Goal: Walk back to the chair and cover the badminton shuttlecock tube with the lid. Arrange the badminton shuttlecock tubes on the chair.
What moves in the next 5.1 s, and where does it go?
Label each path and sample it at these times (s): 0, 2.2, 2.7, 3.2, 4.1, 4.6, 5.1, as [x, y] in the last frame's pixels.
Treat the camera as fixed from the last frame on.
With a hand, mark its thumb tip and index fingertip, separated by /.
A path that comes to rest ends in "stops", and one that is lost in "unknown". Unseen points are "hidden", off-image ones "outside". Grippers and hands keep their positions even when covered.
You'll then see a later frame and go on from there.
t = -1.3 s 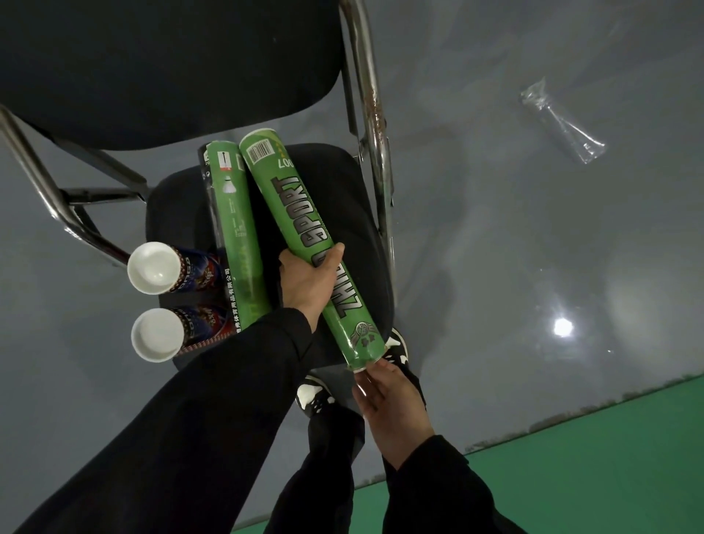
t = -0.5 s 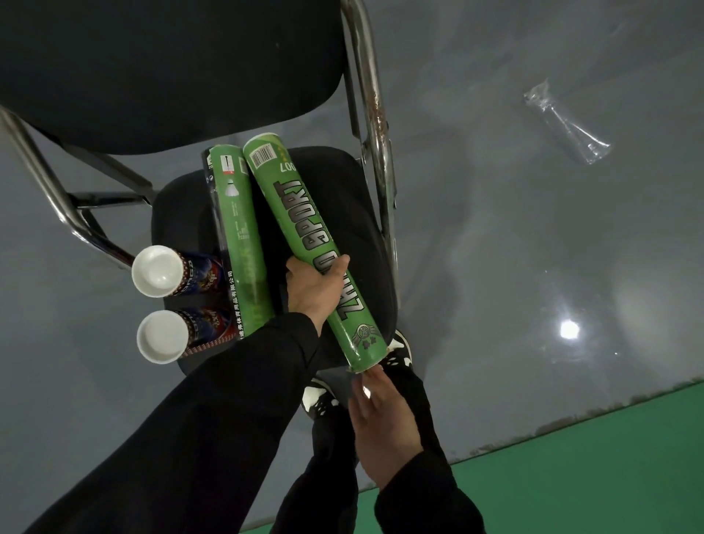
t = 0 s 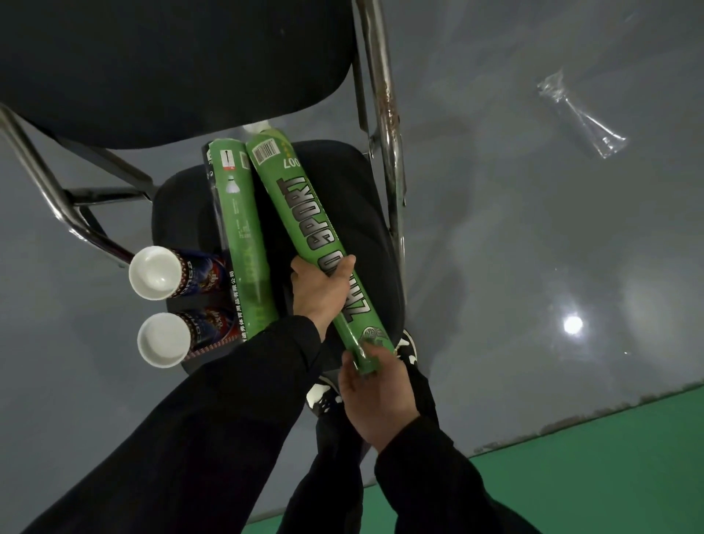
green ZHIBO SPORT shuttlecock tube: [317, 249] [323, 255] [329, 274] [335, 294] [307, 297] stops
green and black shuttlecock tube: [241, 237] [241, 237] [241, 237] [241, 237] [224, 277] [226, 282] [215, 289]
white feather shuttlecock: hidden [277, 153] [283, 160] [291, 167] [345, 298] [327, 350] [307, 382]
white plastic tube lid: [256, 127] hidden [226, 157] stops
left hand: [352, 256]/[314, 258] [385, 313]/[313, 319] unknown
right hand: [363, 350]/[357, 342] [434, 258]/[451, 283] [284, 149]/[284, 136] [281, 162]/[267, 150] [334, 272]/[315, 262] [298, 317]/[282, 325] [268, 359]/[230, 350]

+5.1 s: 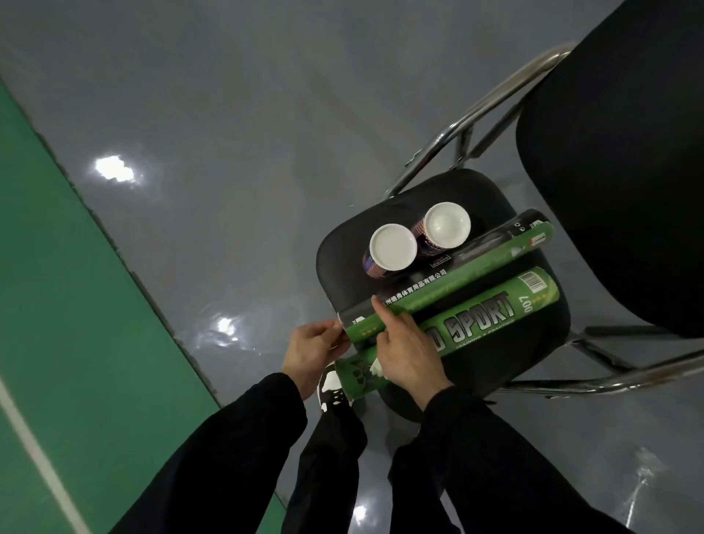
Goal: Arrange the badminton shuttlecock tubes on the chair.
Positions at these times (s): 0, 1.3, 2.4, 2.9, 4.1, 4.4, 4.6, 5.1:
green and black shuttlecock tube: [445, 276] [359, 314] outside hidden outside outside outside outside
white feather shuttlecock: [378, 369] [499, 380] hidden hidden hidden hidden hidden hidden
left hand: [339, 327]/[349, 330] [210, 345]/[219, 347] [227, 327]/[321, 322] [253, 335]/[366, 334] unknown
right hand: [384, 327]/[376, 288] [537, 315]/[533, 320] unknown

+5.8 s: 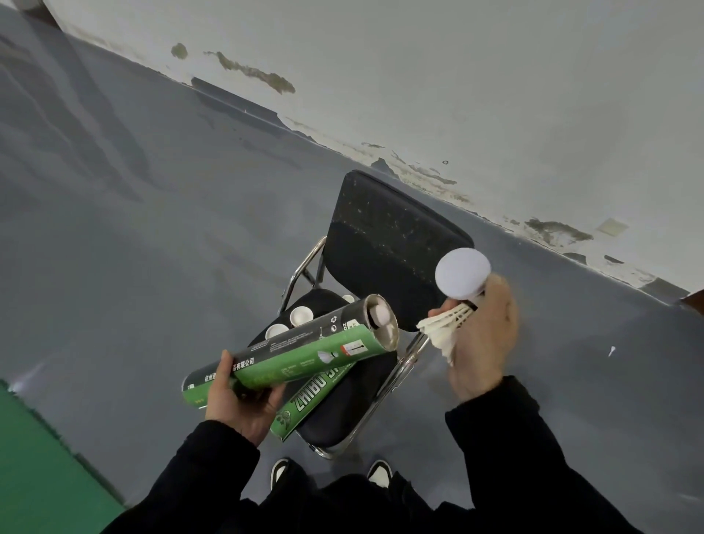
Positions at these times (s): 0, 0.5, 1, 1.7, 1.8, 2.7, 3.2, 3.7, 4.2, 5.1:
green and black shuttlecock tube: [292, 353] [282, 360] [280, 366] [273, 376] [274, 370] [250, 338] [261, 342] [262, 340] [270, 329] [270, 336]
white feather shuttlecock: [447, 327] [432, 437] [410, 409] [408, 434] [395, 378] [403, 376] [397, 387] [402, 396] [400, 390] [398, 404]
translucent white tube lid: [462, 273] [417, 380] [382, 338] [373, 358] [376, 354] [389, 317] [377, 325] [375, 336] [388, 317] [367, 309]
left hand: [238, 343]/[265, 351] [229, 348]/[255, 355] [236, 350]/[259, 361] [228, 352]/[246, 367] [229, 348]/[247, 362] [198, 323]/[220, 328] [211, 326]/[235, 334] [210, 316]/[230, 325] [219, 309]/[242, 317] [221, 323]/[245, 329]
right hand: [490, 278]/[471, 286] [442, 346]/[405, 357] [379, 354]/[387, 366] [364, 373]/[379, 380] [353, 383]/[381, 374] [386, 324]/[385, 316] [371, 341]/[375, 315] [378, 340]/[378, 336] [388, 325]/[386, 311] [382, 329]/[367, 310]

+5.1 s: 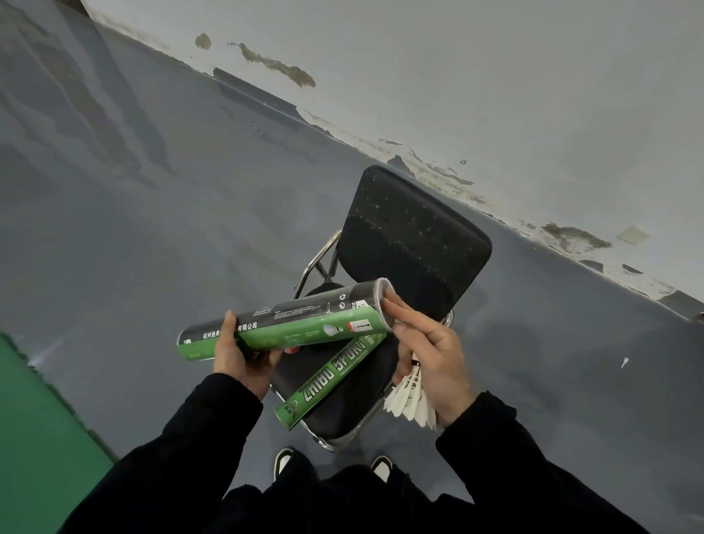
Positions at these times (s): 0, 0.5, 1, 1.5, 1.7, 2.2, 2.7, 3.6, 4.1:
green and black shuttlecock tube: [285, 324] [262, 323] [278, 321] [329, 328] [330, 336] [331, 349] [320, 375] [347, 362] [346, 364]
white feather shuttlecock: [412, 396] [413, 394] [422, 380] [434, 369] [439, 370] [431, 366] [461, 352] [402, 292] [387, 296]
translucent white tube lid: [385, 302] [392, 334] hidden hidden hidden hidden hidden hidden hidden
white plastic tube lid: hidden hidden [250, 233] [355, 291] [358, 302] [367, 293] [391, 300] [405, 235] [389, 236]
left hand: [239, 308]/[262, 316] [217, 297]/[221, 306] [303, 321]/[259, 281] [335, 373]/[313, 298] [332, 380]/[316, 305] [341, 390]/[338, 312] [333, 404]/[341, 330] [362, 391]/[357, 313] [364, 391]/[357, 310]
right hand: [399, 323]/[386, 302] [395, 335]/[385, 330] [405, 301]/[397, 294] [362, 306]/[359, 310] [366, 323]/[367, 327] [379, 311]/[382, 312] [414, 290]/[407, 303] [427, 224]/[407, 229] [417, 226]/[410, 251]

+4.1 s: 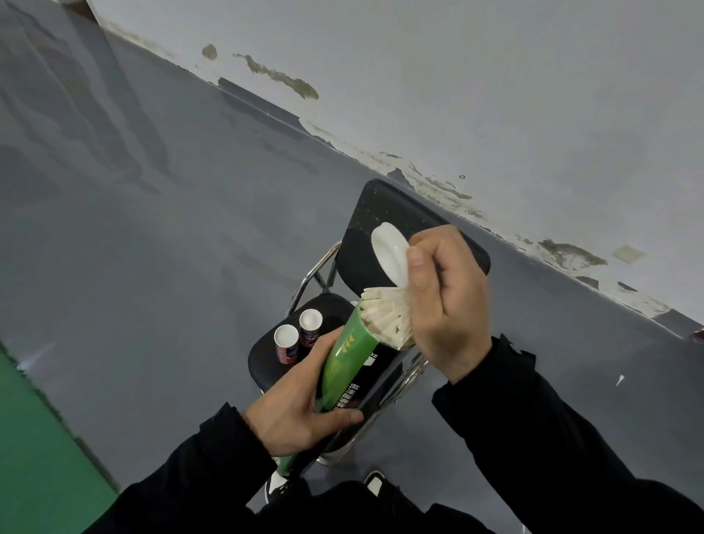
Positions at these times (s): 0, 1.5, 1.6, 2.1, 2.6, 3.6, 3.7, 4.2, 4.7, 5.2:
green and black shuttlecock tube: [344, 380] [351, 385] [348, 386] [345, 380] [293, 339] [276, 365] [276, 361] [283, 355] [288, 359] [291, 360]
white feather shuttlecock: [388, 314] [387, 306] [387, 312] [407, 332] [430, 310] hidden hidden hidden hidden hidden
white plastic tube lid: [392, 253] [432, 292] [426, 294] [429, 342] [431, 360] [434, 391] [435, 388] [414, 320] [413, 330] [416, 332]
left hand: [362, 407]/[356, 325] [366, 409]/[359, 325] [363, 409]/[356, 325] [351, 423]/[343, 358] [177, 336]/[184, 349] [163, 333]/[169, 343] [162, 333]/[170, 342] [185, 359]/[198, 360] [186, 356]/[195, 363] [189, 353]/[197, 362]
right hand: [420, 245]/[412, 269] [399, 290]/[394, 283] [390, 308]/[396, 296] [392, 374]/[402, 361] [405, 329]/[397, 326] [399, 395]/[383, 380] [398, 371]/[373, 361] [378, 321]/[385, 289] [368, 332]/[380, 292] [378, 332]/[375, 297]

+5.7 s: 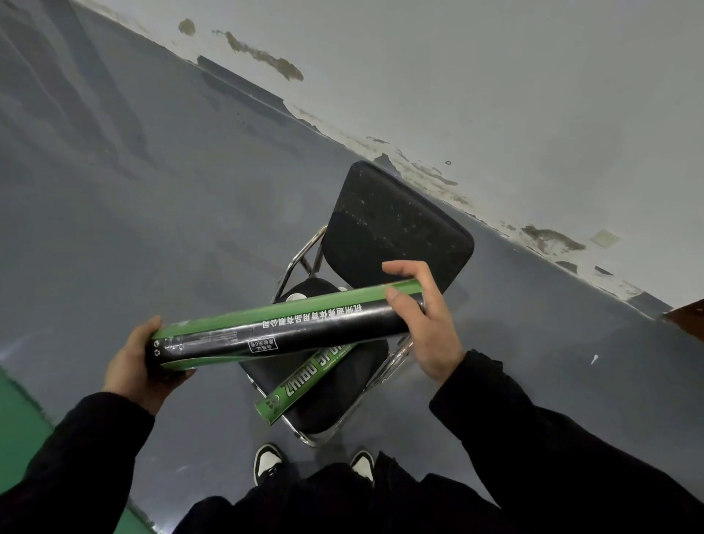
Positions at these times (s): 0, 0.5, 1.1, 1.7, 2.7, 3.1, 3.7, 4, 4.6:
green and black shuttlecock tube: [286, 326] [286, 368] [291, 370] [291, 346] [322, 333] stops
white plastic tube lid: [342, 291] [342, 291] [342, 291] [342, 291] [342, 291] [342, 291] [343, 289] [367, 285] [508, 316]
left hand: [164, 318]/[177, 326] [177, 350]/[186, 359] [214, 387]/[225, 394] [240, 369]/[251, 385] [472, 337]/[480, 339] [428, 287]/[430, 289] [356, 294]/[345, 291] [369, 289]/[366, 291] [513, 322]/[504, 333]
right hand: [387, 293]/[382, 271] [393, 313]/[380, 325] [375, 333]/[387, 328] [367, 348]/[364, 349] [490, 317]/[495, 321] [453, 284]/[450, 285] [417, 302]/[415, 301] [425, 297]/[423, 296] [506, 319]/[499, 316]

